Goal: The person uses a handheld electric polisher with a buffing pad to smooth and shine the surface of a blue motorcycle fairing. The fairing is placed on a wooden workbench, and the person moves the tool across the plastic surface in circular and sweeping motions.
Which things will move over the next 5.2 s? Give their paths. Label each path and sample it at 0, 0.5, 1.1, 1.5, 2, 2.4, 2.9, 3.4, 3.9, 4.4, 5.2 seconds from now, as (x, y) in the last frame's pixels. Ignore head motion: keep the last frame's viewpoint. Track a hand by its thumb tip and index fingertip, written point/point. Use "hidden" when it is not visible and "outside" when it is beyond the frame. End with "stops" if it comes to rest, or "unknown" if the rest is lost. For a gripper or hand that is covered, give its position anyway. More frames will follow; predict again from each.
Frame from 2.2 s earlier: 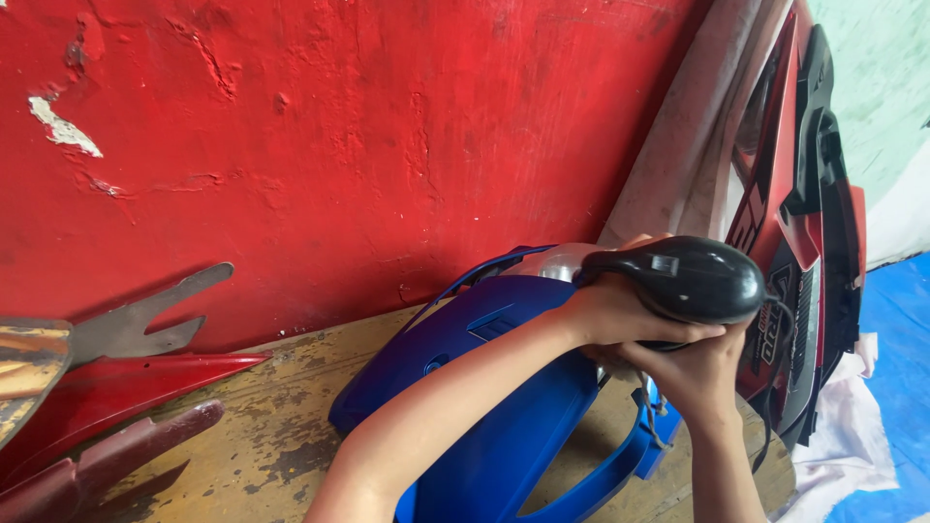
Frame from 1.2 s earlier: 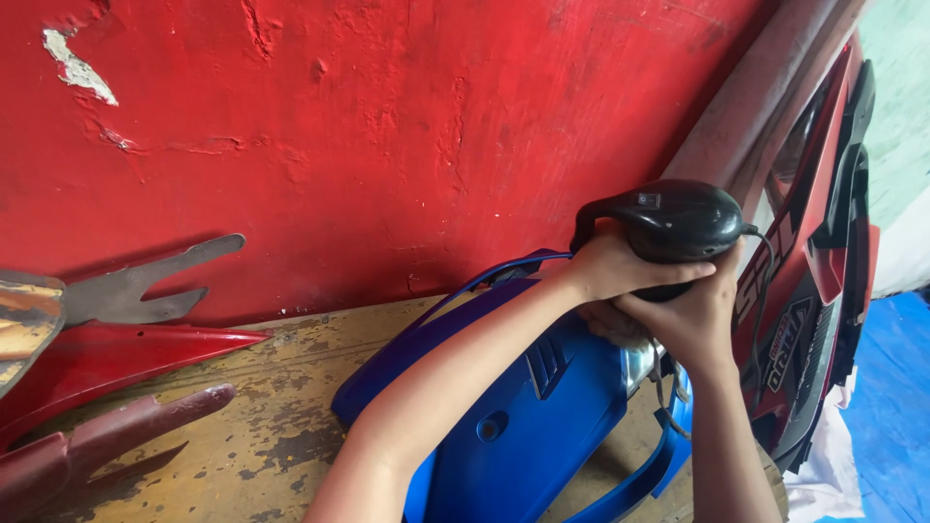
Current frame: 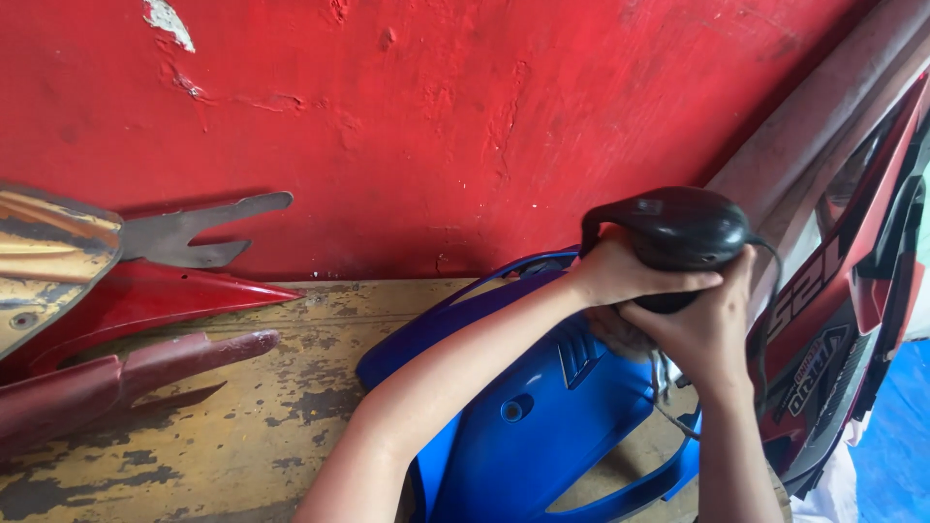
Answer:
black electric polisher with buffing pad: (663, 256) (626, 275) (601, 294) (551, 266) (584, 286) (630, 300) (678, 326) (680, 371) (659, 378) (616, 422) (554, 414)
left hand: (700, 289)/(701, 238) (662, 312)/(668, 260) (637, 330)/(641, 274) (588, 290)/(590, 250) (619, 323)/(620, 275) (664, 341)/(657, 288) (717, 373)/(708, 309) (663, 407)/(670, 338) (682, 434)/(680, 357) (645, 482)/(641, 390) (585, 475)/(578, 384)
right hand: (628, 304)/(718, 234) (596, 322)/(684, 255) (572, 342)/(638, 271) (535, 325)/(593, 234) (553, 337)/(630, 260) (586, 348)/(673, 285) (630, 365)/(700, 311) (625, 410)/(682, 355) (606, 416)/(665, 362) (564, 473)/(638, 393) (519, 453)/(593, 380)

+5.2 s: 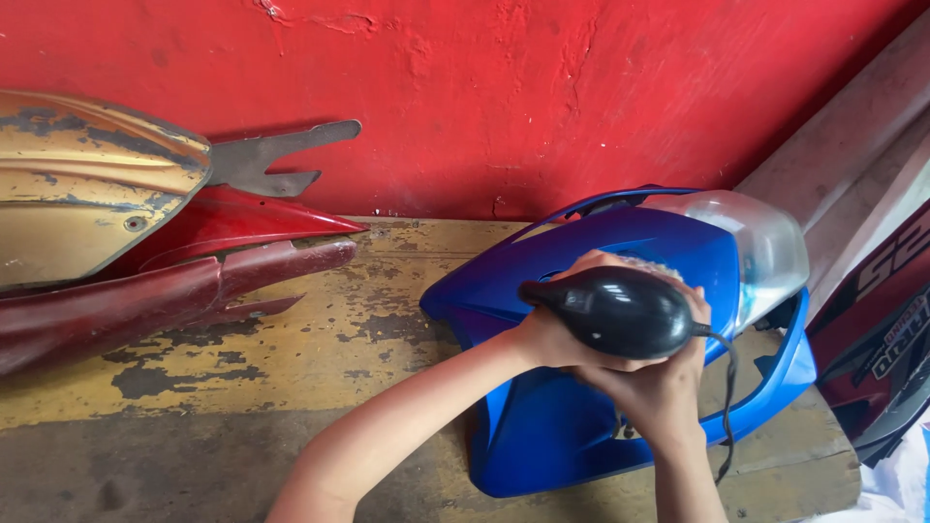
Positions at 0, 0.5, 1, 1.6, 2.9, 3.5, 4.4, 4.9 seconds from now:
black electric polisher with buffing pad: (618, 315) (561, 294) (524, 285) (499, 304) (539, 378) (534, 411) (550, 487) (549, 501)
left hand: (646, 367)/(648, 284) (593, 341)/(584, 258) (554, 325)/(553, 256) (532, 349)/(519, 276) (578, 419)/(569, 354) (551, 404)/(549, 385) (565, 498)/(569, 485) outside/(547, 496)
right hand: (577, 355)/(662, 286) (531, 348)/(613, 267) (502, 340)/(562, 254) (486, 359)/(527, 277) (518, 412)/(576, 347) (533, 429)/(564, 390) (590, 507)/(593, 475) outside/(588, 510)

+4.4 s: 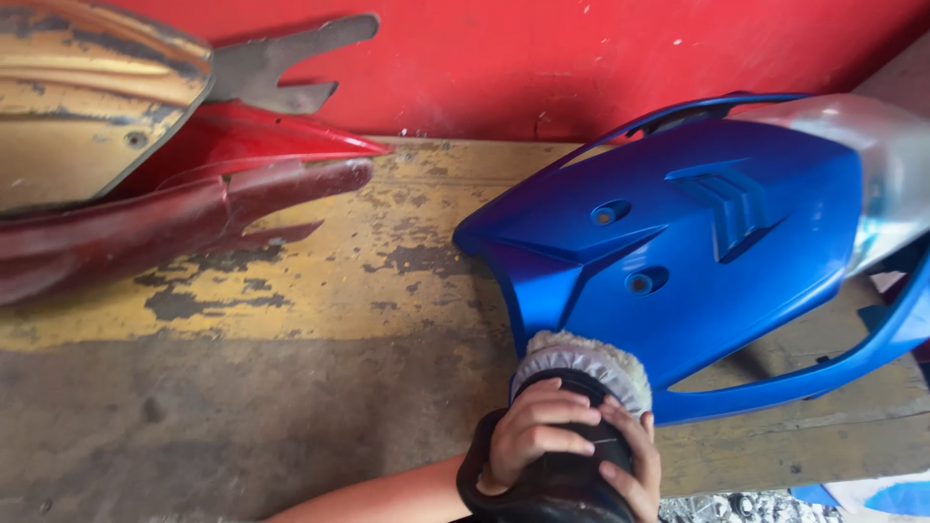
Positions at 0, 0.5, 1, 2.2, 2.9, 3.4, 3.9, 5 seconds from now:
black electric polisher with buffing pad: (564, 443) (562, 457) (614, 448) (597, 443) (642, 444) (663, 434) (669, 432) (640, 358)
left hand: (578, 458)/(583, 444) (564, 483)/(560, 451) (601, 500)/(610, 482) (612, 500)/(616, 490) (641, 486)/(653, 469) (647, 502)/(665, 478) outside/(665, 476) (623, 441)/(631, 327)
right hand: (607, 464)/(613, 432) (600, 486)/(604, 468) (676, 492)/(668, 443) unknown

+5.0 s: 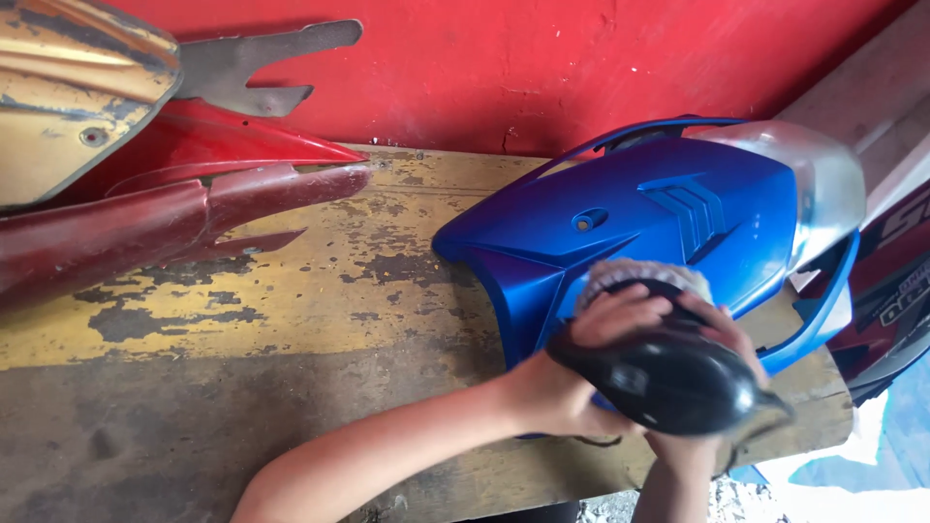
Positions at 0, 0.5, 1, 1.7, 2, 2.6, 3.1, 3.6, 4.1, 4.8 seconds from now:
black electric polisher with buffing pad: (657, 359) (648, 339) (684, 354) (687, 307) (689, 316) (675, 276) (682, 270) (749, 345) (741, 425) (694, 453)
left hand: (641, 437)/(657, 329) (639, 416)/(654, 304) (671, 431)/(697, 308) (680, 360)/(711, 279) (676, 365)/(712, 271) (636, 326)/(671, 273) (656, 316)/(692, 229) (723, 391)/(764, 314) (748, 473)/(780, 435) outside/(781, 510)
right hand: (635, 362)/(686, 329) (621, 351)/(687, 308) (649, 369)/(733, 322) (637, 325)/(736, 270) (635, 342)/(730, 282) (612, 304)/(713, 245) (621, 293)/(709, 232) (770, 318)/(789, 315) (769, 462)/(774, 429) (728, 491)/(733, 484)

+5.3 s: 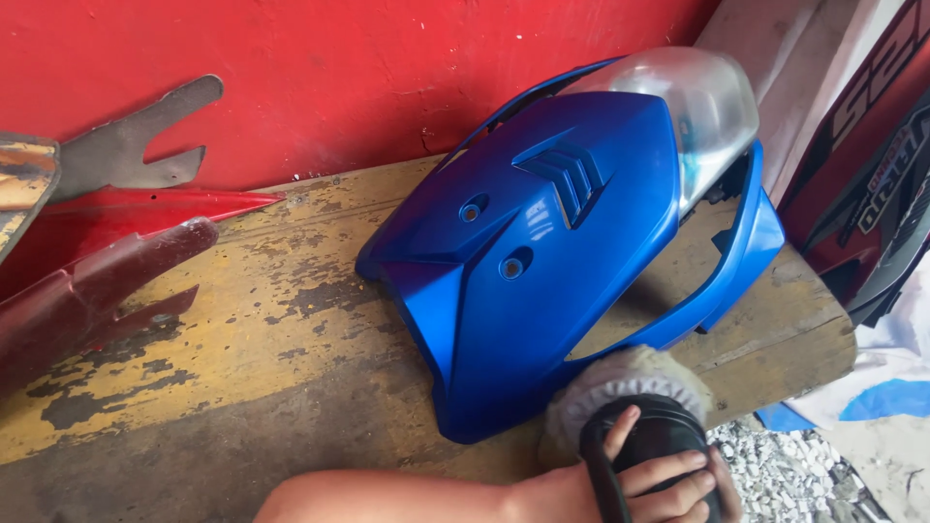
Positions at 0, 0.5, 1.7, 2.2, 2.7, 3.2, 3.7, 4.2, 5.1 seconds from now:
black electric polisher with buffing pad: (642, 443) (624, 447) (759, 426) (785, 420) (790, 393) (823, 326) (858, 230) (780, 143) (704, 106)
left hand: outside/(694, 510) outside/(681, 512) (796, 491)/(806, 478) (835, 474)/(844, 442) (841, 436)/(870, 392) (863, 375)/(890, 307) (872, 283)/(888, 216) (799, 191)/(801, 111) (703, 151)/(717, 115)

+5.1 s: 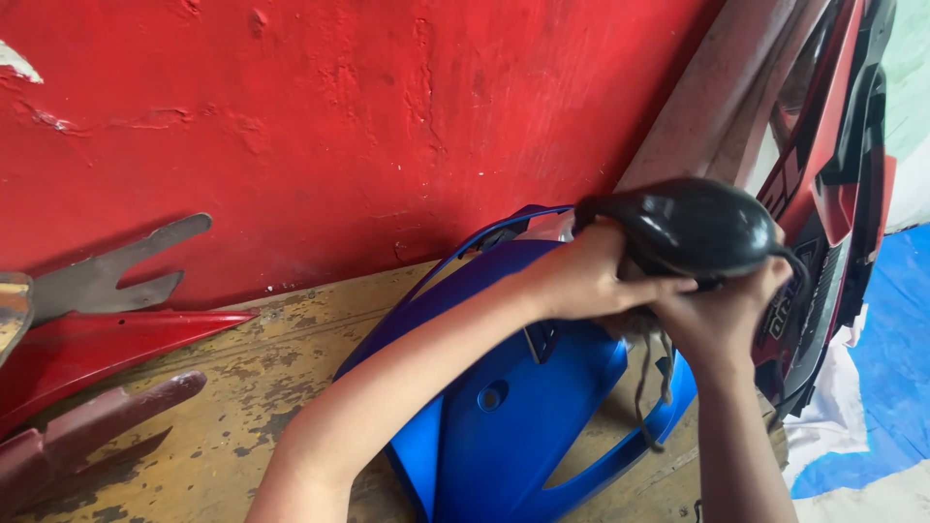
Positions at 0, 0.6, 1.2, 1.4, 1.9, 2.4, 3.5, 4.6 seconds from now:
black electric polisher with buffing pad: (674, 247) (611, 225) (564, 210) (540, 228) (512, 198) (486, 184) (598, 259) (579, 260)
left hand: (679, 299)/(687, 260) (620, 271)/(626, 228) (579, 252)/(588, 211) (557, 265)/(568, 219) (530, 225)/(534, 182) (505, 208)/(508, 168) (609, 308)/(615, 262) (605, 304)/(604, 249)
right hand: (648, 272)/(721, 233) (588, 242)/(664, 187) (550, 221)/(616, 170) (530, 245)/(579, 179) (513, 216)/(566, 156) (485, 207)/(534, 144) (566, 273)/(640, 217) (549, 275)/(628, 216)

